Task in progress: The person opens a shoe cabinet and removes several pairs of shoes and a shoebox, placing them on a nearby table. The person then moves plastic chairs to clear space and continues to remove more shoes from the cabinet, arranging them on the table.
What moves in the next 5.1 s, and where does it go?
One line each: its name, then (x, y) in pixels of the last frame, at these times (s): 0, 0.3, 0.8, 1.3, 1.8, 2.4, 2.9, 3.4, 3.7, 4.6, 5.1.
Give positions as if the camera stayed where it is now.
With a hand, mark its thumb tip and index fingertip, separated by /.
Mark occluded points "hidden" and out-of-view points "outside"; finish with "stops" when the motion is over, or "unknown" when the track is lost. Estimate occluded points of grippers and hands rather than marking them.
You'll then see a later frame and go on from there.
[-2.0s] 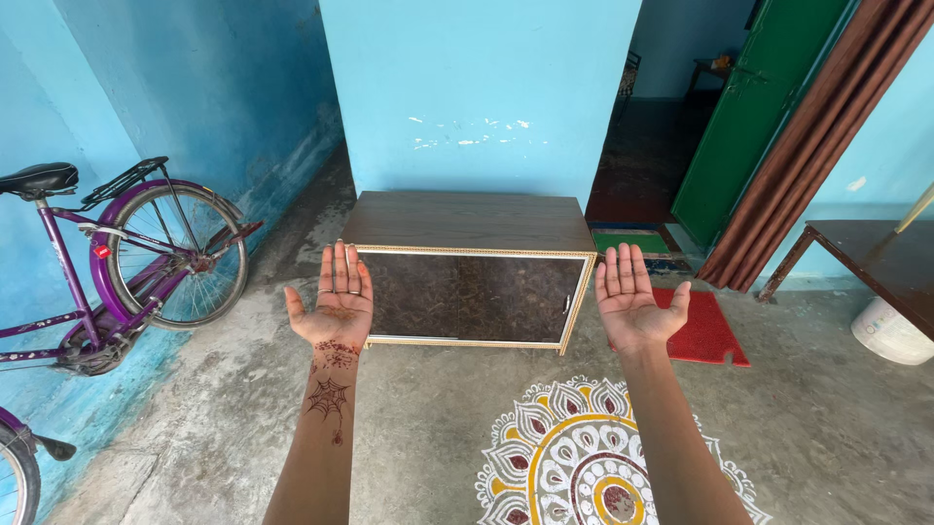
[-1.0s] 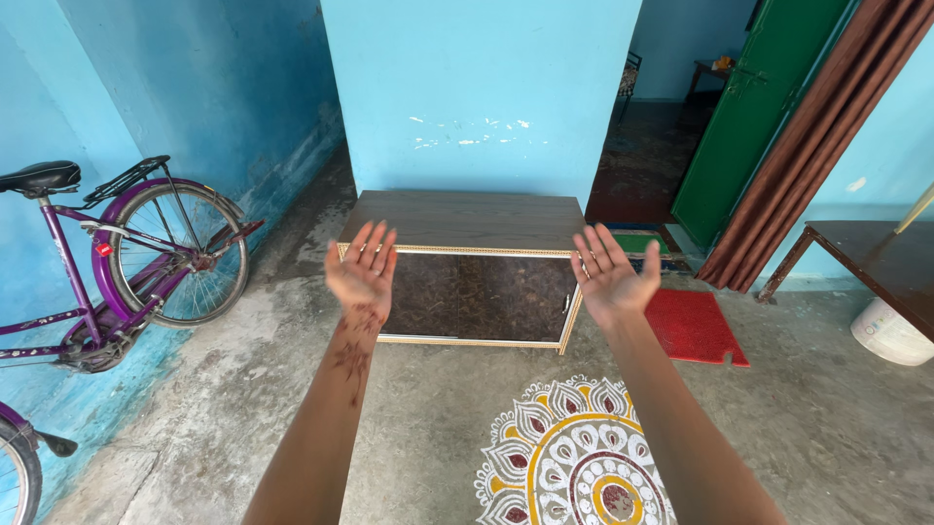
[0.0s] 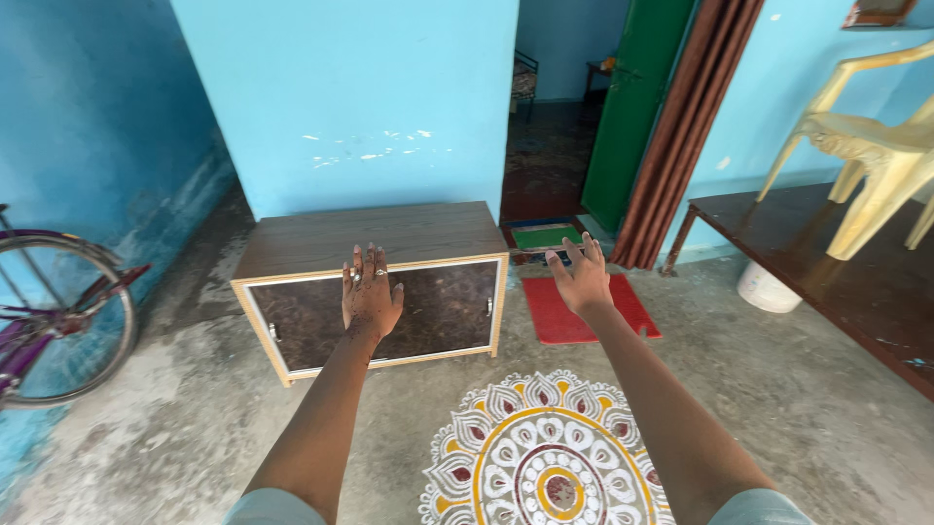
dark marble-patterned sliding door: (438, 309) (438, 309) (438, 309) (438, 309) (438, 309) (438, 309) (444, 301) (446, 302) (445, 303) (405, 308) (374, 314)
left hand: (399, 285)/(378, 248) (408, 271)/(389, 239) (344, 249)/(326, 226) (368, 250)/(356, 230) (402, 257)/(387, 245) (406, 265)/(391, 252) (403, 259)/(391, 249) (404, 259)/(393, 250) (404, 260)/(393, 250) stops
right hand: (550, 258)/(568, 241) (564, 247)/(583, 230) (474, 209)/(487, 191) (452, 225)/(455, 206) (444, 248)/(451, 233) (461, 273)/(459, 261) (489, 311)/(498, 304) (487, 308)/(493, 308) (482, 310)/(490, 308) (438, 321)/(444, 311) (400, 333)/(403, 317)

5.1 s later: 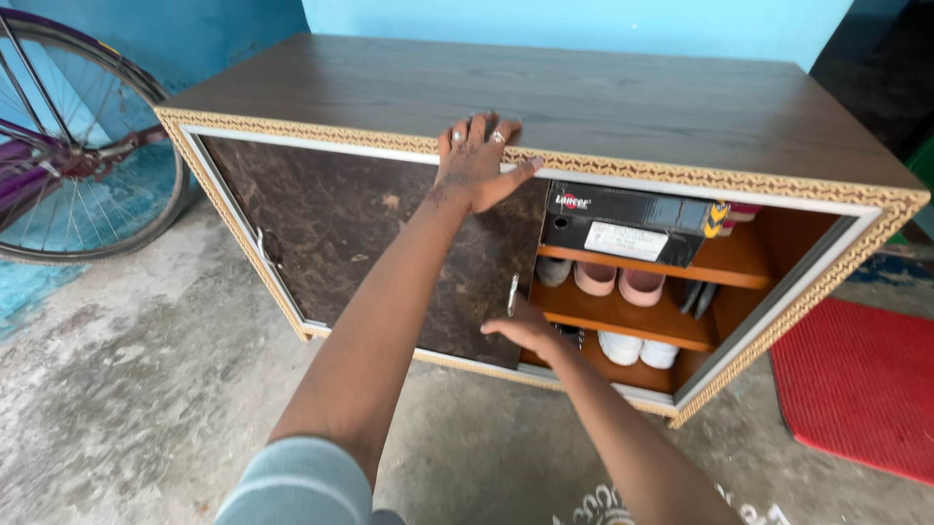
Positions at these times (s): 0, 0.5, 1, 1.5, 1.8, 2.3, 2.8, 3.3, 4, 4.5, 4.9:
dark marble-patterned sliding door: (435, 270) (389, 253) (404, 285) (404, 285) (404, 285) (404, 285) (404, 285) (404, 285) (361, 268) stops
dark marble-patterned sliding door: (285, 226) (285, 226) (285, 226) (285, 226) (285, 226) (285, 226) (285, 226) (285, 226) (285, 226) (248, 262) (248, 266)
left hand: (537, 165)/(513, 125) (517, 169)/(489, 117) (552, 203)/(521, 135) (496, 384)/(503, 334) (490, 358)/(490, 313) (425, 353)/(409, 307) (343, 332)/(318, 292) (326, 276)/(267, 269) (336, 297)/(311, 278) (313, 258)/(271, 260) (297, 260)/(261, 250)
right hand: (483, 330)/(502, 294) (467, 321)/(482, 274) (627, 402)/(637, 352) (622, 377)/(659, 335) (567, 348)/(605, 316) (440, 376)/(463, 332) (424, 381)/(427, 336) (394, 319)/(377, 284) (456, 317)/(434, 277) (455, 325)/(441, 281) (454, 331)/(438, 287)

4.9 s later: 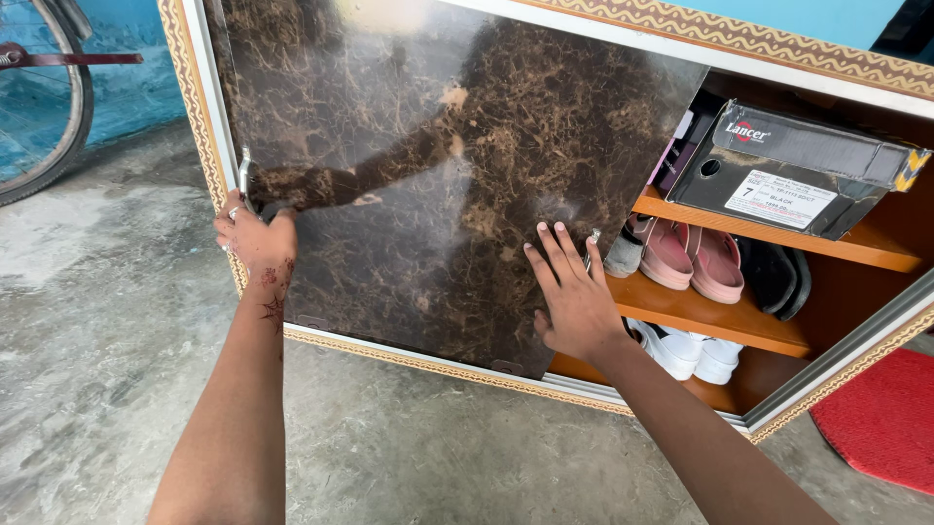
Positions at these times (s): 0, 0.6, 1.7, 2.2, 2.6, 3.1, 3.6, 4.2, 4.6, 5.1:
dark marble-patterned sliding door: (450, 187) (425, 195) (573, 226) (703, 255) (695, 252) (695, 272) stops
dark marble-patterned sliding door: (254, 160) (250, 163) (307, 171) (339, 173) (361, 175) (388, 207) (376, 193) (428, 206) (538, 154) (506, 222)
left hand: (286, 216)/(231, 194) (287, 252)/(237, 199) (305, 229)/(228, 196) unknown
right hand: (546, 314)/(531, 248) (474, 266)/(458, 206) (706, 302)/(709, 284) (890, 354)/(897, 347) (789, 298)/(795, 281) (514, 191)/(517, 89) (493, 194)/(497, 101) (514, 237)/(524, 165) (510, 268)/(501, 210) (525, 298)/(522, 257)

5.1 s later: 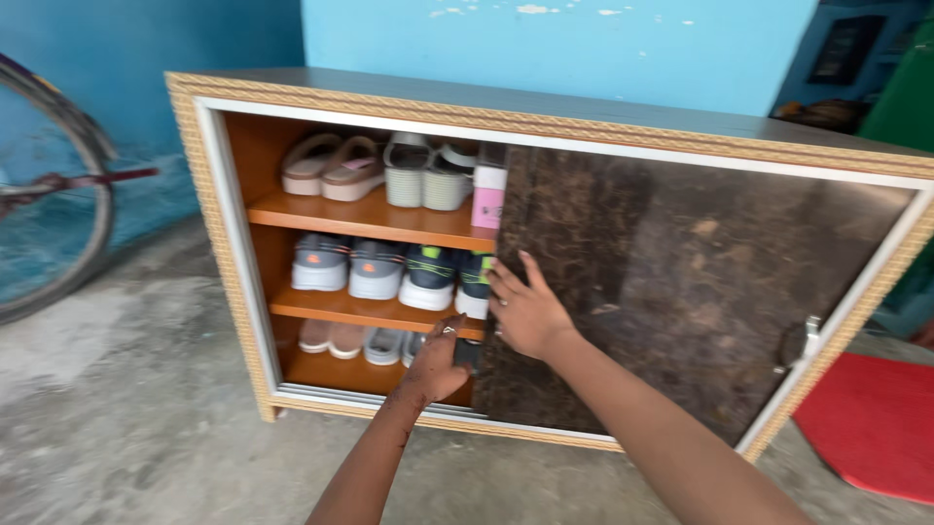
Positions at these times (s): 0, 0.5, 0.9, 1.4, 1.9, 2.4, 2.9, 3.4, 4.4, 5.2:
beige platform flip-flop: (309, 163) (309, 163) (309, 163) (309, 163) (309, 163) (309, 163) (309, 163) (309, 163) (318, 176) (295, 177)
beige platform flip-flop with pink tag: (353, 169) (353, 169) (353, 169) (353, 169) (353, 169) (353, 169) (353, 169) (353, 169) (356, 184) (335, 177)
left hand: (462, 367)/(454, 316) (222, 405)/(220, 358) (258, 396)/(252, 344) (281, 383)/(278, 332) (265, 396)/(256, 340) (273, 387)/(261, 334) (415, 334)/(375, 301) (294, 320)/(270, 274) (324, 209)/(327, 176) (332, 224)/(276, 184)
right hand: (503, 332)/(497, 298) (483, 347)/(482, 322) (495, 338)/(487, 313) (490, 347)/(488, 314) (499, 346)/(492, 318) (496, 356)/(492, 326) (473, 334)/(480, 317) (331, 219)/(347, 209) (341, 210)/(353, 172) (320, 213)/(331, 172)

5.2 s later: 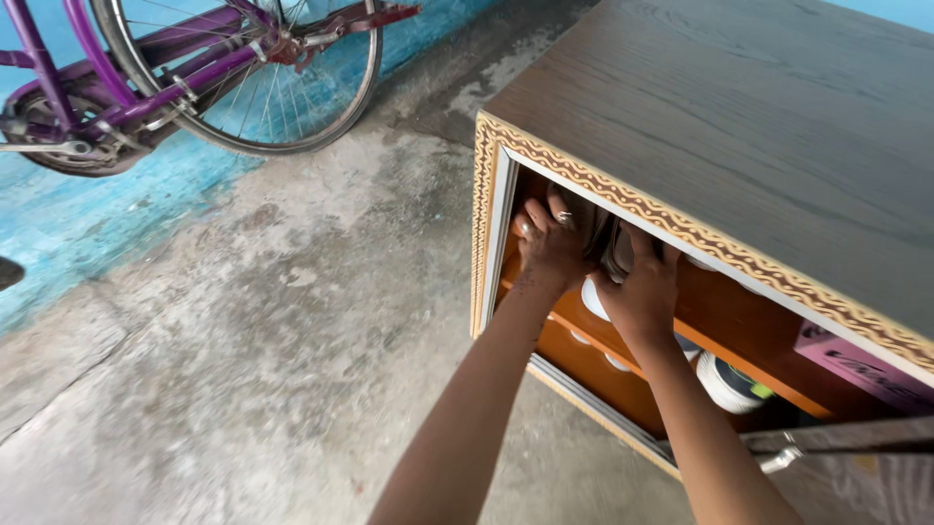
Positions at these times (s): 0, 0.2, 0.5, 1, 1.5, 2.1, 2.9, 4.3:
beige platform flip-flop: (576, 219) (576, 239) (571, 261) (585, 355) hidden hidden hidden hidden
beige platform flip-flop with pink tag: (628, 248) (651, 268) (663, 294) (737, 392) hidden hidden hidden hidden
left hand: (598, 275)/(551, 195) (595, 314)/(554, 246) (600, 353)/(551, 289) outside/(533, 384) unknown
right hand: (590, 270)/(624, 219) (603, 312)/(636, 258) (610, 358)/(647, 297) outside/(777, 427) unknown

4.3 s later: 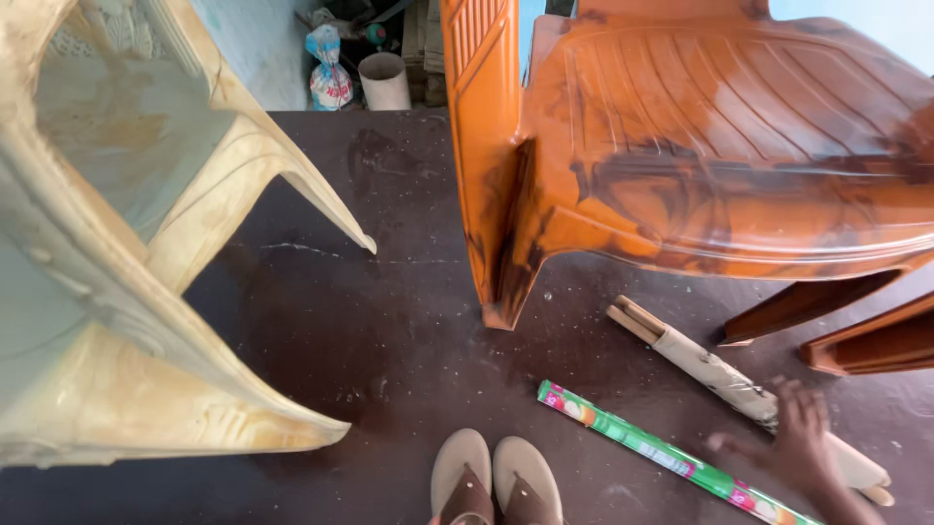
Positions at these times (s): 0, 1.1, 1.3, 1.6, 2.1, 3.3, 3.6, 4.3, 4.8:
green patterned roll: (671, 458) (649, 339) (639, 325) (650, 342) (701, 421) stops
brown paper-wrapped roll of sticks: (741, 394) (667, 318) (662, 310) hidden hidden (750, 422) stops
cream plastic armchair: (102, 204) (102, 204) (102, 204) (102, 204) (33, 181) (50, 154) stops
orange plastic armchair: (715, 124) (715, 124) (715, 124) (715, 124) (715, 124) (715, 124) (791, 156) (636, 61) (587, 54)
left hand: outside/(470, 470) (616, 249)/(615, 133) (663, 257)/(661, 120) (598, 332)/(561, 193) (81, 430)/outside (636, 433)/(453, 268) (564, 249)/(540, 204) (551, 207)/(517, 96) (553, 220)/(489, 119)
right hand: (710, 442)/(771, 380) (698, 379)/(724, 335) (650, 333)/(674, 285) (507, 273)/(545, 134) outside (861, 338)/(904, 283) (859, 306)/(913, 230) (632, 147)/(685, 91) outside

